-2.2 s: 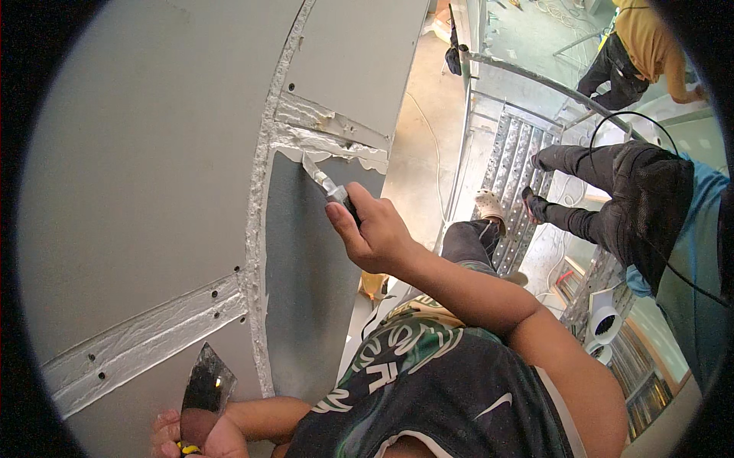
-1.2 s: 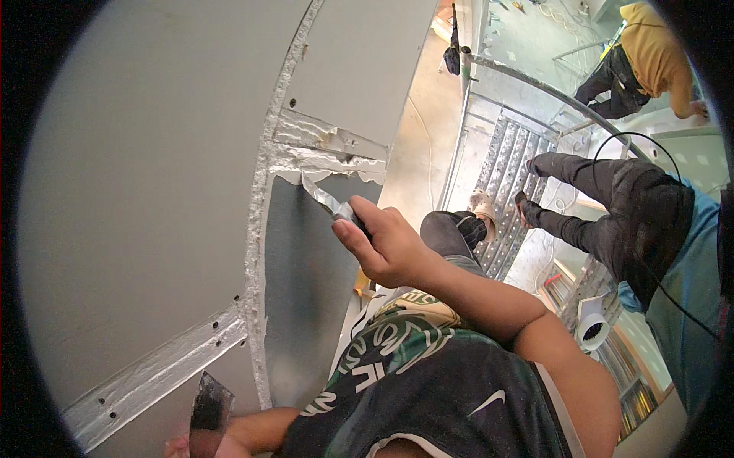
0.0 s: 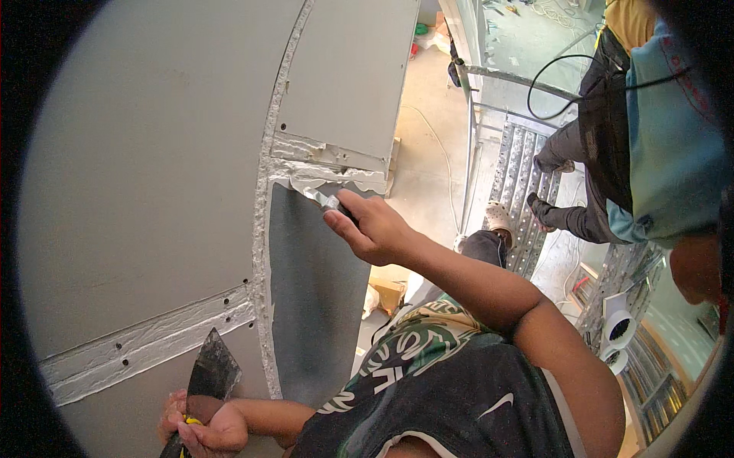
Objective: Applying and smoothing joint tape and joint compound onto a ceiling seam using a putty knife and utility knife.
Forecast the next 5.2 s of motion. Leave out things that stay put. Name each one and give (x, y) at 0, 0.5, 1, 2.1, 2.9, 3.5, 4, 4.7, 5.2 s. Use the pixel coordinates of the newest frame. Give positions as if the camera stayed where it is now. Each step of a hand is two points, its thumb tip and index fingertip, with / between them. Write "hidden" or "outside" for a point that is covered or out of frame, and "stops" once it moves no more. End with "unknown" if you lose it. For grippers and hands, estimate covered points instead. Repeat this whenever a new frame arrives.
silver and black utility knife: (333, 204) (406, 201) (335, 208) (331, 206) (340, 208) (338, 205) (327, 215) (336, 194) (353, 214)
putty knife with black and yellow handle: (202, 405) (207, 405) (206, 408) (204, 407) (204, 401) (210, 408) (210, 406) (217, 409) (220, 397)
left hand: (190, 432)/(164, 412) (193, 437)/(165, 413) (195, 439)/(168, 418) (193, 436)/(166, 418) (194, 432)/(168, 415) (203, 449)/(178, 432) outside/(184, 444) (214, 452)/(191, 437) (207, 421)/(183, 404)
right hand: (330, 217)/(346, 219) (397, 206)/(402, 211) (330, 224)/(344, 217) (325, 221)/(342, 214) (333, 220)/(348, 214) (329, 220)/(346, 211) (315, 227)/(333, 223) (330, 212)/(349, 210) (359, 209)/(361, 235)

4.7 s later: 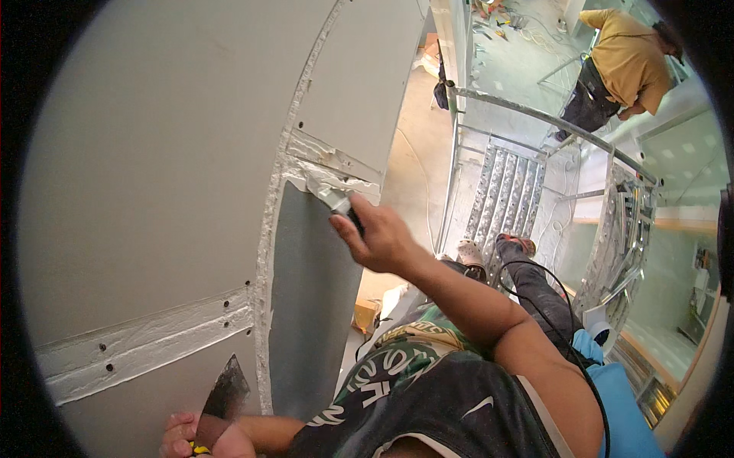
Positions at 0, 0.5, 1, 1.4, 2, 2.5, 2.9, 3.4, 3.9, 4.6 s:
silver and black utility knife: (339, 203) (357, 223) (542, 133) (507, 138) (407, 108) (361, 131) (341, 140) (338, 136) (340, 133) (336, 139)
putty knife with black and yellow handle: (212, 424) (211, 411) (221, 416) (230, 402) (208, 383) (155, 425) (297, 360) (504, 258) (545, 243) (519, 237)
left hand: outside/(185, 456) (196, 437)/(169, 417) outside/(196, 448) (210, 446)/(181, 444) (223, 362)/(196, 334) (106, 329)/(116, 392) (273, 287)/(262, 336) (496, 236)/(491, 248) (538, 224)/(538, 228) (511, 220)/(521, 223)
right hand: (333, 220)/(350, 220) (364, 218)/(363, 244) (552, 118)/(541, 114) (509, 142)/(513, 141) (428, 109)/(386, 99) (378, 117)/(340, 126) (374, 117)/(332, 132) (358, 126)/(319, 140) stops

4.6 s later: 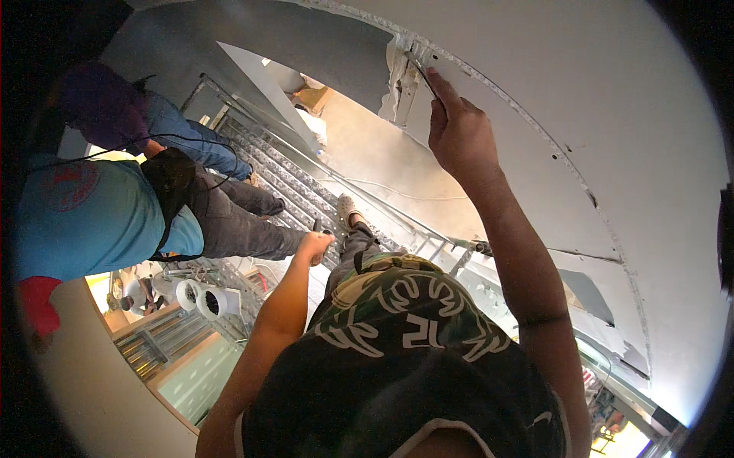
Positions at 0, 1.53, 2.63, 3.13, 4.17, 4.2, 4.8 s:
silver and black utility knife: (428, 82) (414, 180) (435, 98) (421, 94) (439, 102) (439, 100) (427, 91)
putty knife with black and yellow handle: (317, 239) (301, 224) (319, 259) (323, 248) (321, 276) (320, 275) (319, 252)
left hand: (334, 236)/(329, 246) (315, 217)/(316, 219) (327, 259)/(327, 262) (339, 247)/(335, 250) (338, 275)/(335, 278) (336, 276)/(333, 279) (334, 251)/(331, 253)
right hand: (437, 105)/(432, 74) (421, 194)/(420, 190) (438, 113)/(435, 83) (427, 113)/(423, 82) (440, 107)/(438, 79) (440, 107)/(439, 79) (432, 104)/(426, 75)

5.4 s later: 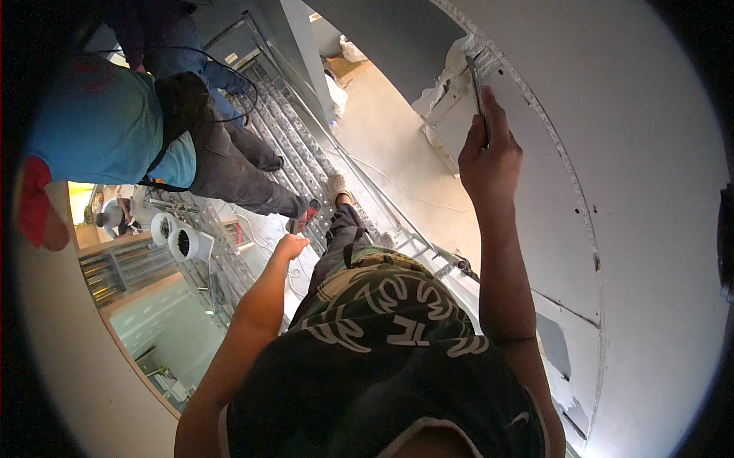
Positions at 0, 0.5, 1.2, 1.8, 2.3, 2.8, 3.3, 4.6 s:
silver and black utility knife: (481, 105) (478, 113) (485, 116) (478, 110) (473, 110) (471, 104) (489, 120) (471, 113)
putty knife with black and yellow handle: (294, 237) (317, 215) (301, 233) (307, 225) (309, 203) (323, 212) (307, 218) (336, 221)
left hand: (309, 241)/(305, 244) (334, 220)/(330, 220) (317, 237)/(313, 240) (324, 230)/(319, 232) (327, 212)/(320, 212) (338, 220)/(331, 219) (324, 227)/(318, 229) (353, 231)/(346, 231)
right hand: (479, 120)/(486, 88) (477, 127)/(484, 101) (483, 126)/(490, 98) (474, 125)/(484, 99) (471, 121)/(480, 92) (462, 137)/(464, 94) (486, 126)/(494, 96) (471, 141)/(472, 106)

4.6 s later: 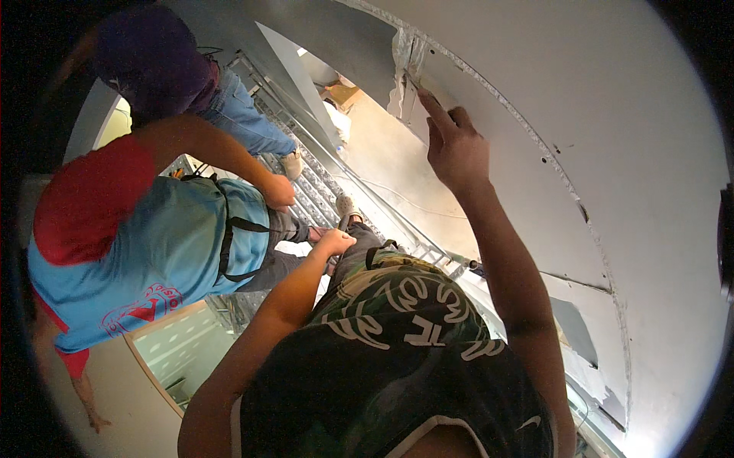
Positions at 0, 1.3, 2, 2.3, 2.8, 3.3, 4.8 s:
silver and black utility knife: (425, 98) (419, 89) (419, 91) (436, 105) (428, 94) (412, 84) (433, 179)
putty knife with black and yellow handle: (341, 232) (344, 227) (340, 228) (333, 233) (340, 217) (337, 215) (332, 227)
left hand: (357, 240)/(352, 241) (359, 234)/(354, 235) (354, 237)/(348, 236) (348, 239)/(342, 243) (353, 226)/(349, 227) (350, 222)/(344, 226) (346, 235)/(343, 236)
right hand: (433, 124)/(424, 91) (424, 105)/(424, 78) (419, 119)/(412, 81) (435, 120)/(434, 88) (431, 115)/(429, 87) (416, 116)/(415, 83) (426, 188)/(435, 175)

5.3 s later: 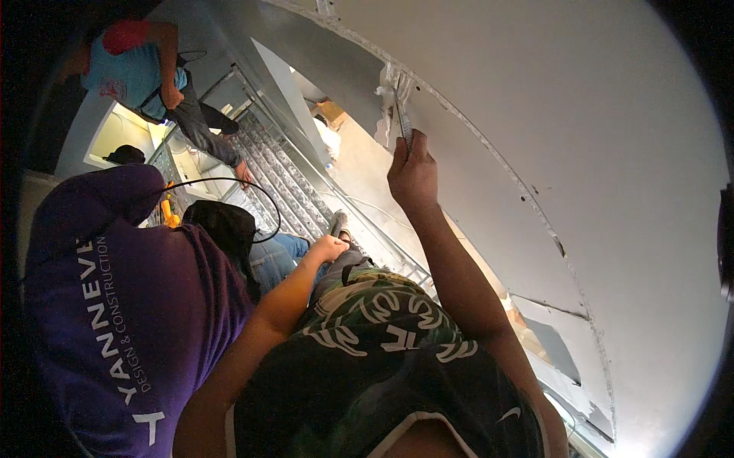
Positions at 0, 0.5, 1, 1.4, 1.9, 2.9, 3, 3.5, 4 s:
silver and black utility knife: (406, 128) (395, 124) (427, 242) (455, 290) (421, 212) (406, 117) (409, 124) (407, 130) (401, 132)
putty knife with black and yellow handle: (334, 234) (329, 250) (332, 225) (357, 162) (367, 242) (360, 240) stops
left hand: (349, 247)/(344, 245) (344, 261)/(339, 259) (347, 233)/(345, 228) (377, 171)/(372, 156) (386, 256)/(382, 255) (377, 250)/(369, 251) stops
right hand: (400, 141)/(409, 134) (390, 138)/(398, 134) (424, 249)/(430, 251) (448, 292)/(451, 294) (426, 223)/(426, 210) (410, 137)/(413, 107) (412, 146)/(414, 119) (409, 149)/(413, 123) (402, 152)/(407, 126)

